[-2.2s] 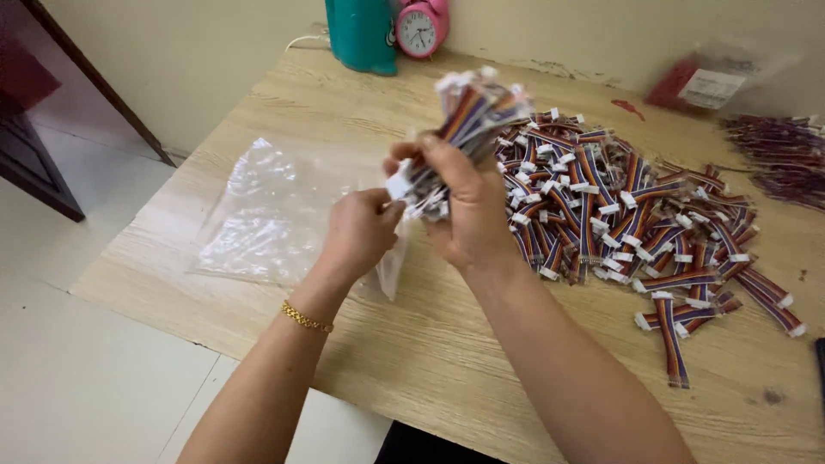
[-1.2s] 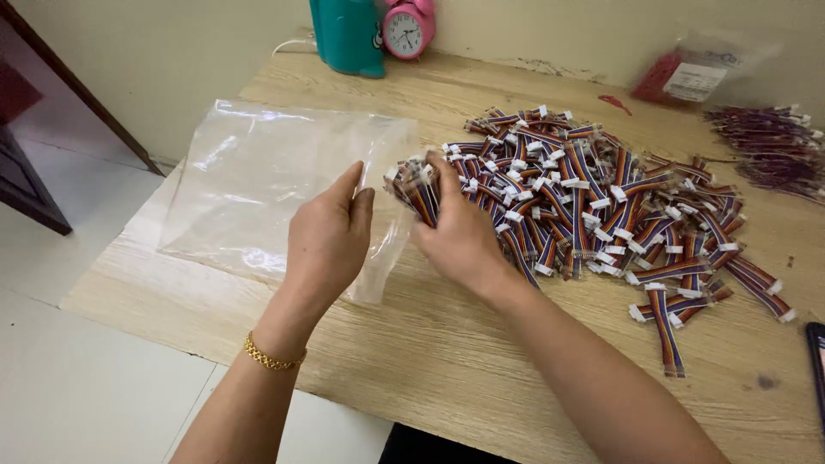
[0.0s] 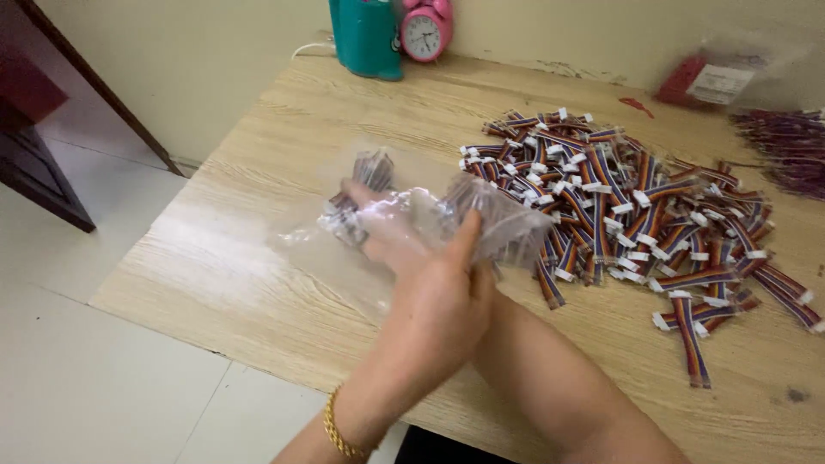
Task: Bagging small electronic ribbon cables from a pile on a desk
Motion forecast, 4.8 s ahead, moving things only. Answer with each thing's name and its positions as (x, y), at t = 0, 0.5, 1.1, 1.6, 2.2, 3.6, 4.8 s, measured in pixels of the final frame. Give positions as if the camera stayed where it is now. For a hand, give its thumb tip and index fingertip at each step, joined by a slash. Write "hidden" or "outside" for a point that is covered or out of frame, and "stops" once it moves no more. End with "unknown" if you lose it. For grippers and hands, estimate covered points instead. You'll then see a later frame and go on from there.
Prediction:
clear plastic bag: (406, 229) (378, 190) (393, 198) (353, 240) (372, 210) (353, 211) (353, 211)
bundle of ribbon cables: (358, 200) (309, 196) (336, 180) (334, 203) (344, 179) (323, 200) (323, 200)
left hand: (478, 267)/(471, 216) (431, 221)/(411, 163) (419, 203)/(409, 152) (330, 200)/(325, 219) (378, 195)/(345, 158) (523, 257)/(521, 237) (625, 187)/(588, 171)
right hand: (396, 231)/(388, 231) (358, 224)/(353, 224) (785, 363)/(814, 329) outside (776, 320)/(788, 299) (683, 302)/(700, 298) (738, 237)/(743, 233)

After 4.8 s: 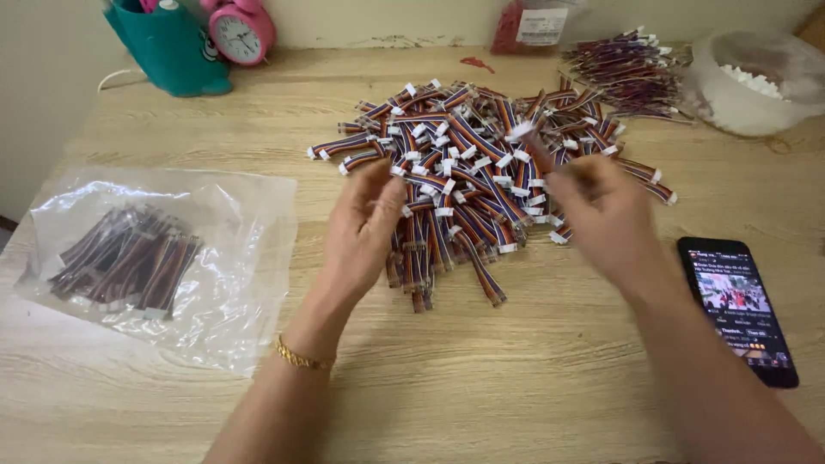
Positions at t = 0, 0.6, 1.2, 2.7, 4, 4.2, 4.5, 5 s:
bundle of ribbon cables: hidden (370, 202) (350, 198) (387, 200) (362, 187) (384, 195) (398, 200) (394, 207)
left hand: (406, 177)/(394, 161) (367, 177)/(391, 172) (344, 176)/(362, 173) (396, 188)/(411, 191) (377, 181)/(387, 170) (391, 189)/(408, 179) (413, 195)/(432, 193) (421, 208)/(415, 204)
right hand: (544, 187)/(549, 182) (480, 280)/(492, 253) (439, 219)/(441, 171) (413, 190)/(398, 176) (434, 182)/(423, 153) (421, 188)/(416, 142) (416, 181)/(428, 138) (441, 183)/(453, 154)

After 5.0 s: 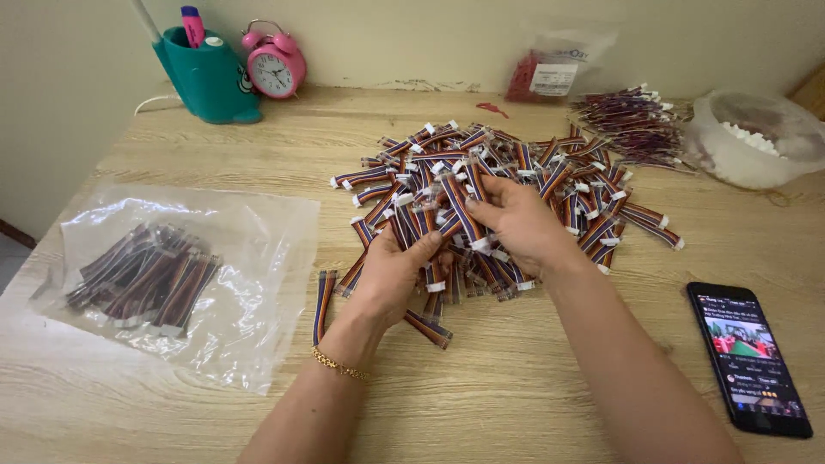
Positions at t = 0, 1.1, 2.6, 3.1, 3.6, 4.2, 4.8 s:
bundle of ribbon cables: (415, 232) (421, 218) (372, 220) (237, 212) (236, 204) (278, 209) (395, 208)
left hand: (442, 235)/(435, 231) (424, 216)/(435, 236) (370, 205)/(400, 208) (203, 196)/(224, 165) (205, 191)/(222, 164) (266, 191)/(289, 167) (421, 207)/(423, 200)
right hand: (462, 212)/(472, 186) (436, 213)/(440, 226) (411, 209)/(399, 216) (366, 253)/(373, 261) (341, 302)/(364, 309) (363, 229)/(379, 242) (398, 175)/(409, 186)

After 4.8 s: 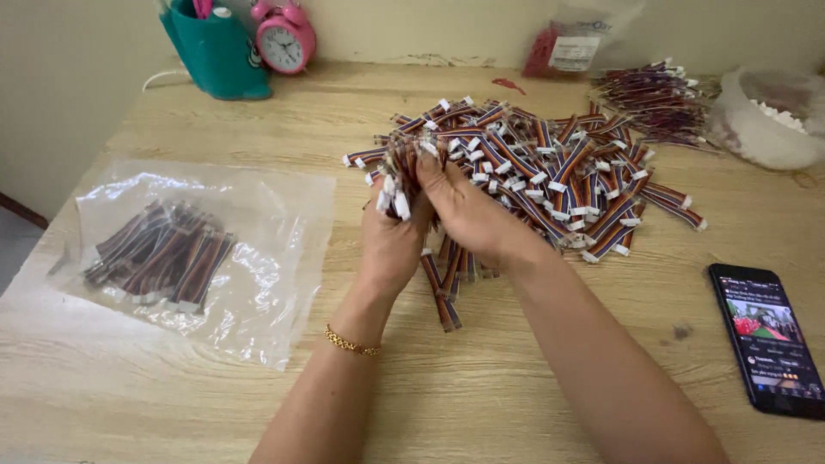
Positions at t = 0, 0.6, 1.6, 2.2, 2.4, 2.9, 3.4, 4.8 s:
bundle of ribbon cables: (410, 180) (364, 180) (374, 188) (377, 188) (421, 204) (457, 222) (391, 193) (378, 196)
left hand: (436, 181)/(438, 173) (387, 153)/(385, 147) (395, 166)/(397, 170) (401, 170)/(404, 167) (455, 199)/(450, 190) (496, 227)/(487, 199) (412, 179)/(414, 185) (395, 172)/(399, 179)
right hand: (416, 143)/(423, 159) (448, 215)/(469, 178) (460, 270)/(467, 225) (543, 150)/(514, 192) (535, 160)/(508, 194) (481, 187)/(458, 183) (483, 268)/(490, 236) (484, 350)/(500, 342)

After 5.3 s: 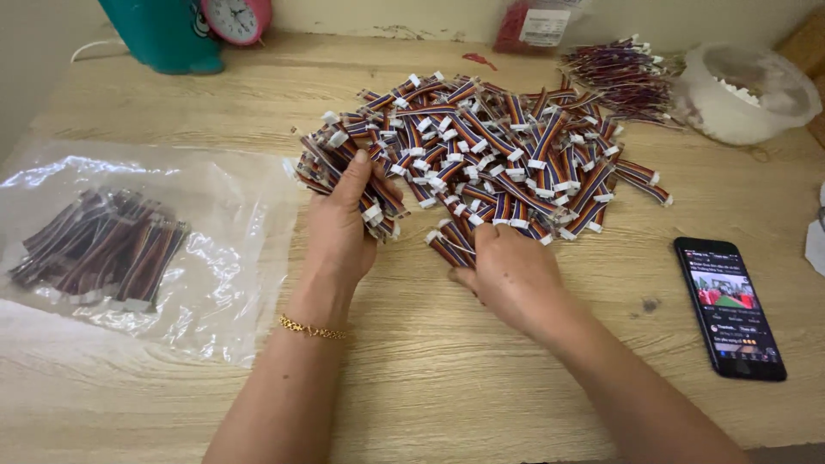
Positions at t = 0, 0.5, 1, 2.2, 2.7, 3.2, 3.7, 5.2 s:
bundle of ribbon cables: (348, 178) (402, 206) (425, 218) (373, 203) (386, 205) (420, 218) (425, 214) (439, 251)
left hand: (368, 152)/(371, 165) (447, 200)/(440, 182) (470, 208)/(455, 191) (412, 177)/(400, 178) (433, 195)/(422, 185) (468, 216)/(451, 192) (462, 211)/(448, 192) (431, 313)/(397, 192)
right hand: (457, 273)/(479, 256) (481, 226)/(483, 205) (454, 224)/(458, 206) (469, 271)/(490, 255) (486, 254)/(494, 258) (482, 231)/(475, 238) (469, 224)/(460, 218) (402, 254)/(390, 233)

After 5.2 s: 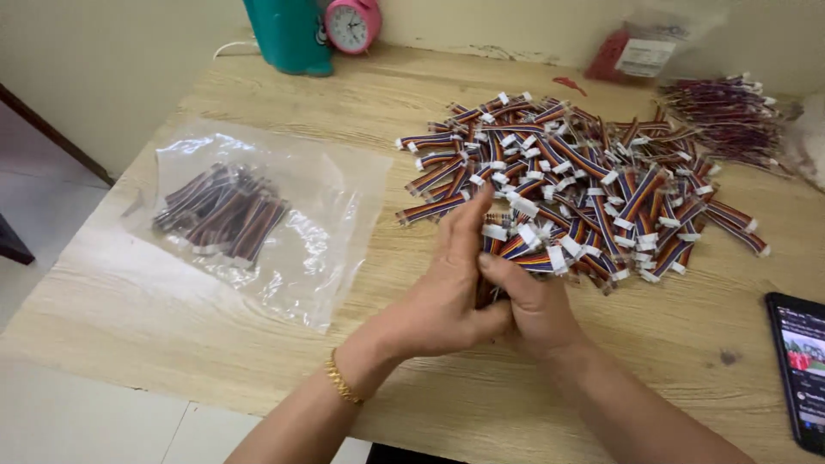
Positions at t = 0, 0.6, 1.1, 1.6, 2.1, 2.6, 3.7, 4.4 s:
clear plastic bag: (258, 219) (259, 215) (257, 212) (289, 223) (292, 208) (274, 216) (274, 223) (274, 223)
bundle of ribbon cables: (222, 214) (222, 214) (218, 221) (236, 235) (212, 217) (207, 212) (220, 221) (220, 221)
bundle of ribbon cables: (516, 255) (445, 238) (357, 257) (320, 224) (240, 197) (254, 204) (279, 219) (279, 219)
left hand: (500, 310)/(487, 196) (348, 258)/(322, 189) (310, 238)/(290, 187) (349, 261)/(345, 197) (342, 226)/(361, 166) (337, 216)/(339, 166) (488, 211)/(482, 154) (528, 250)/(496, 224)
right hand: (480, 254)/(470, 234) (412, 220)/(408, 219) (315, 267)/(318, 259) (311, 239)/(311, 234) (268, 213)/(250, 197) (316, 172)/(335, 148) (537, 243)/(573, 198) (559, 233)/(580, 190)

